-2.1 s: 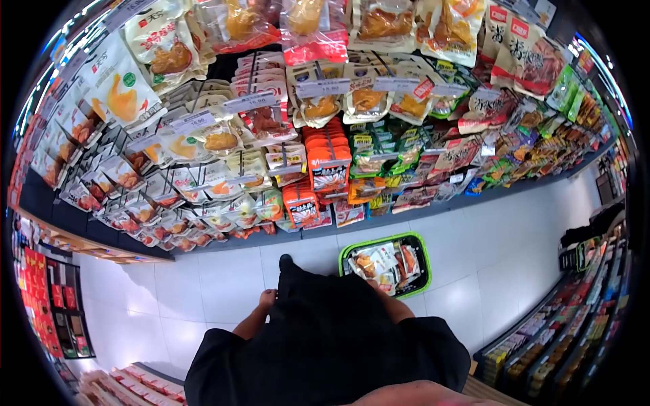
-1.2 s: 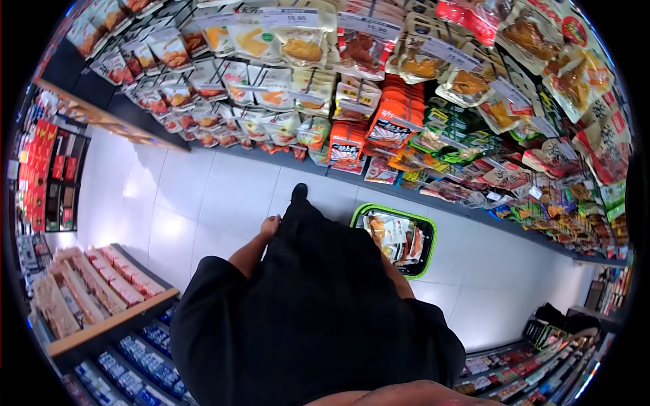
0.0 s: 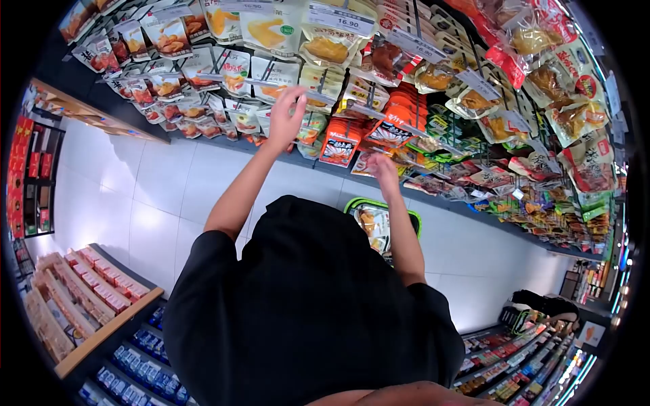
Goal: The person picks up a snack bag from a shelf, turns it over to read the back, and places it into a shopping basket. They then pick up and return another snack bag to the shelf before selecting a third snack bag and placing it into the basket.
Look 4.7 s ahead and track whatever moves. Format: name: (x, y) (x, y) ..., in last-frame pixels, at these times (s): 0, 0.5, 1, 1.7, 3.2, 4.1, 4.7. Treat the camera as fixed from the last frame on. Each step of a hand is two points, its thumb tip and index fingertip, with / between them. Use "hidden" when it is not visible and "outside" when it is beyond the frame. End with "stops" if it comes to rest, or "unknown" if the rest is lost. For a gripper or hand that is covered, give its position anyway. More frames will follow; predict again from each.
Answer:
cream salt-baked chicken snack bag: (331, 40) (333, 44) (320, 57) (318, 155) (293, 130) (309, 122) (311, 131)
left hand: (305, 99)/(306, 91) (307, 68)/(299, 49) (290, 87)/(288, 67) (298, 172)/(301, 159) (276, 156)/(277, 138) (295, 148)/(294, 129) (296, 154)/(297, 135)
right hand: (380, 159)/(373, 158) (339, 67)/(350, 57) (323, 82)/(328, 72) (308, 178)/(322, 165) (292, 166)/(293, 164) (309, 156)/(310, 152) (309, 163)/(309, 160)

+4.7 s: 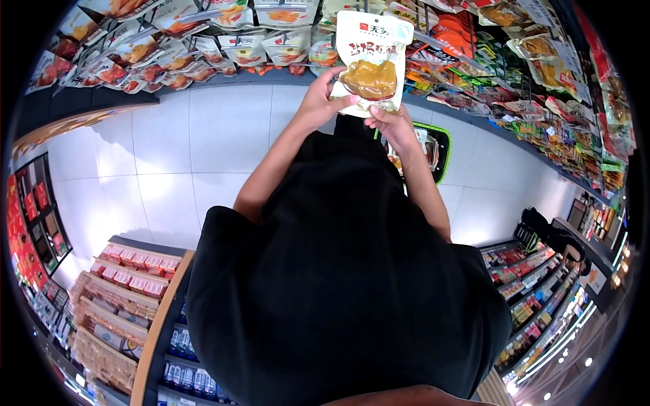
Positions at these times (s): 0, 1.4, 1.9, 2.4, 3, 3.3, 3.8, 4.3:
cream salt-baked chicken snack bag: (370, 66) (335, 80) (342, 84) (340, 81) (344, 83) (350, 80) (344, 85) (342, 86)
left hand: (358, 99)/(349, 71) (327, 113)/(319, 88) (331, 119)/(322, 92) (330, 118)/(322, 88) (336, 120)/(326, 87) (330, 106)/(328, 87) (319, 99)/(324, 97) (317, 98)/(319, 100)
right hand: (374, 107)/(369, 102) (346, 122)/(344, 113) (346, 128)/(343, 119) (345, 126)/(344, 116) (346, 131)/(347, 114) (348, 129)/(351, 113) (346, 133)/(349, 117) (344, 134)/(346, 118)

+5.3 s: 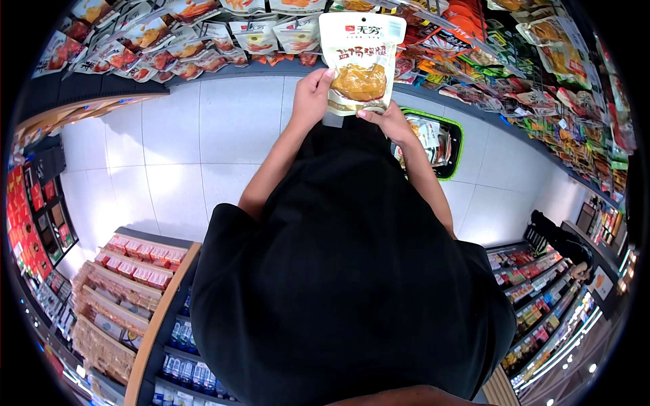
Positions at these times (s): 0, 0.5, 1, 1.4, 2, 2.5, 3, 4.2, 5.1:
cream salt-baked chicken snack bag: (361, 65) (362, 63) (362, 65) (369, 67) (376, 75) (379, 80) (384, 81) stops
left hand: (333, 71)/(337, 77) (341, 74)/(343, 77) (343, 74)/(345, 78) (344, 74)/(347, 78) (349, 83)/(352, 85) (353, 85)/(354, 91) (357, 87)/(358, 93) stops
right hand: (360, 112)/(358, 98) (361, 111)/(360, 98) (359, 113)/(358, 99) (376, 94)/(375, 79) (385, 75)/(384, 66) (397, 73)/(387, 69) (401, 74)/(391, 70) (403, 76)/(387, 69) (407, 80)/(394, 74)

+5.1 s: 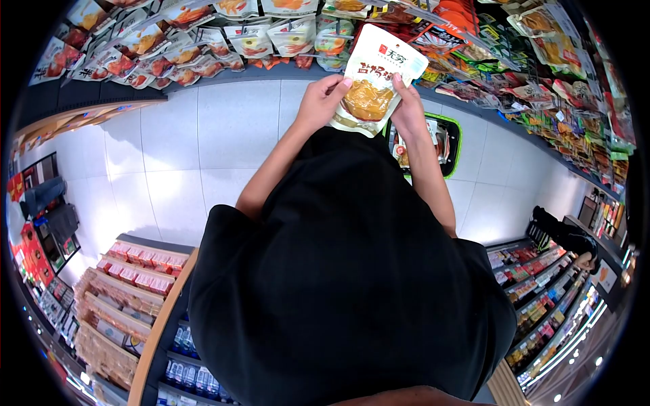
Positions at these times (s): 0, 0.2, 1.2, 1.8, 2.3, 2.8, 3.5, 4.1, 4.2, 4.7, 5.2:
cream salt-baked chicken snack bag: (376, 80) (376, 75) (373, 72) (370, 72) (409, 137) (401, 175) (416, 150) (417, 153) (417, 154) (426, 150) (426, 150)
left hand: (348, 82)/(351, 87) (350, 81)/(353, 85) (360, 98)/(355, 82) (357, 85)/(353, 74) (359, 87)/(361, 84) (297, 89)/(299, 90) (285, 111)/(283, 114) (277, 113)/(274, 115) (279, 110)/(275, 113) (313, 83)/(306, 85) (296, 94)/(289, 95)
right hand: (398, 76)/(385, 71) (387, 84)/(382, 75) (366, 86)/(372, 75) (373, 90)/(371, 81) (421, 139)/(414, 136) (397, 179)/(396, 172) (425, 147)/(420, 148) (423, 153)/(418, 154) (425, 156)/(420, 157) (429, 160)/(432, 168) (405, 136)/(402, 133)

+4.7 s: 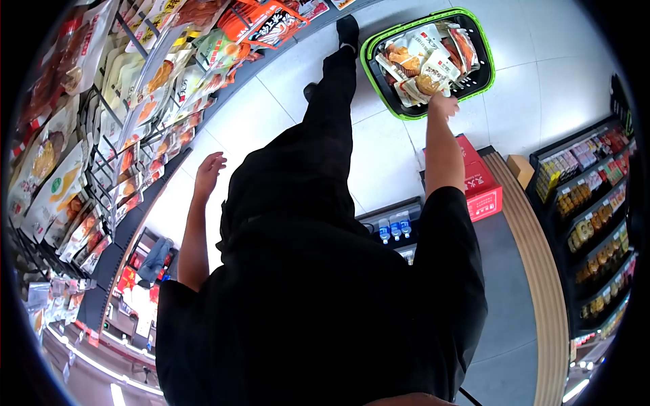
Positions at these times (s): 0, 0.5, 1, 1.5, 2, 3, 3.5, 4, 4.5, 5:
white and brown roasted chicken snack bag: (409, 54) (410, 52) (410, 57) (294, 104) (185, 168) (169, 213) (170, 213) (182, 226) (189, 243) (180, 249)
left hand: (220, 158)/(223, 154) (218, 179)/(218, 175) (223, 176)/(223, 170) (225, 147)/(240, 140) (192, 180)/(195, 160) (185, 240)/(177, 227) (171, 239)/(171, 223) (181, 242)/(189, 225) (193, 252)/(197, 236) (186, 258)/(192, 238)
right hand: (440, 94)/(451, 100) (399, 68)/(393, 66) (397, 62)/(392, 65) (305, 113)/(302, 109) (221, 199)/(220, 173) (196, 193)/(202, 190) (201, 196)/(209, 193) (202, 219)/(203, 207) (207, 241)/(207, 225) (202, 238)/(203, 223)

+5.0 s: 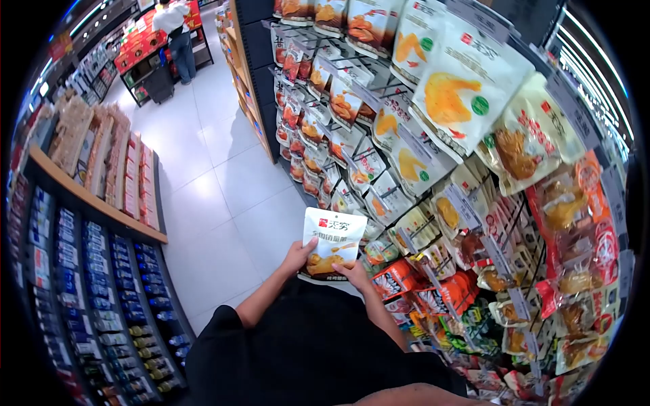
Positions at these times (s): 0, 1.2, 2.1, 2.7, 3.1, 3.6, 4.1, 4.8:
white and brown roasted chicken snack bag: (331, 245) (340, 247) (250, 146) (269, 26) (283, 19) (287, 10) (285, 5) (287, 0)
left hand: (315, 239)/(320, 245) (320, 242)/(325, 249) (207, 183)/(224, 185) (209, 92)/(223, 93) (246, 3)/outside outside stops
right hand: (334, 266)/(334, 262) (340, 267)/(341, 261) (251, 159)/(259, 158) (266, 40)/(274, 40) (280, 29)/(287, 31) (282, 19)/(292, 20) (279, 15)/(290, 16) (281, 10)/(291, 11)

